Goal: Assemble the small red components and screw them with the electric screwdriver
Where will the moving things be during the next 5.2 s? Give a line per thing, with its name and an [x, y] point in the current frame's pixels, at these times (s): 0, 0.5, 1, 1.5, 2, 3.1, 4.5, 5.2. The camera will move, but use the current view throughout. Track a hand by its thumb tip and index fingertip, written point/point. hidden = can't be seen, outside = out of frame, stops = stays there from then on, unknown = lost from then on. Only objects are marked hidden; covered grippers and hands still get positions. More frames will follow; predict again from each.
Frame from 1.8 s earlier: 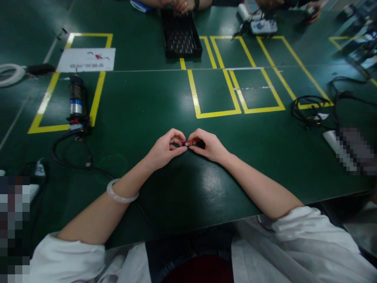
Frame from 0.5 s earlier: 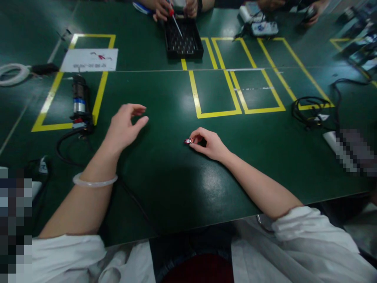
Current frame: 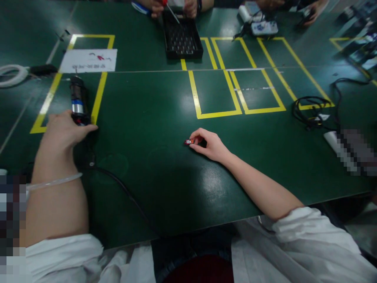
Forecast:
black electric screwdriver: [116, 110] [152, 114] [185, 119] [186, 119] [186, 119] [83, 103] stops
small red switch assembly: [189, 141] [190, 140] [189, 139] [186, 141] [186, 141] [90, 120] [191, 142] [190, 139]

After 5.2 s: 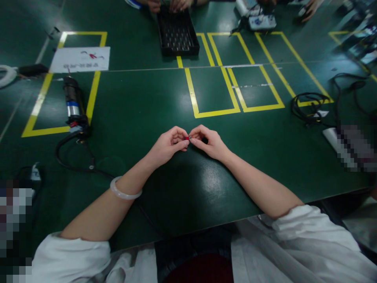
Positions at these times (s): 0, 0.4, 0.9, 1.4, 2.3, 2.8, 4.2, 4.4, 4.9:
black electric screwdriver: [74, 105] [74, 105] [74, 105] [74, 105] [99, 107] [110, 108] [188, 118] [189, 118] [186, 118]

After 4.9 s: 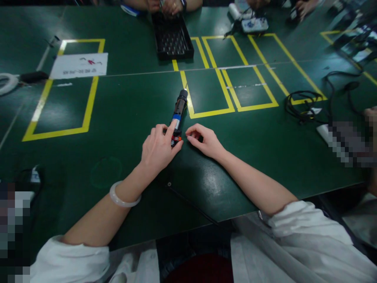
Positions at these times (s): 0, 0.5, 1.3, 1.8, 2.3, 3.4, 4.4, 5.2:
black electric screwdriver: [177, 118] [107, 108] [76, 107] stops
small red switch assembly: [178, 139] [111, 128] [73, 123] [174, 140] [184, 140] stops
left hand: [180, 141]/[175, 121] [120, 128]/[103, 113] [81, 125]/[75, 122] [174, 136]/[179, 127] [179, 133]/[183, 137] [186, 146]/[183, 141] [184, 145]/[182, 138] [183, 146]/[181, 139]
right hand: [189, 138]/[186, 137] [188, 139]/[187, 141] [188, 139]/[187, 141] [184, 145]/[184, 139] [185, 145]/[186, 140] [184, 142]/[187, 141] [186, 143]/[185, 139] [186, 145]/[185, 142]

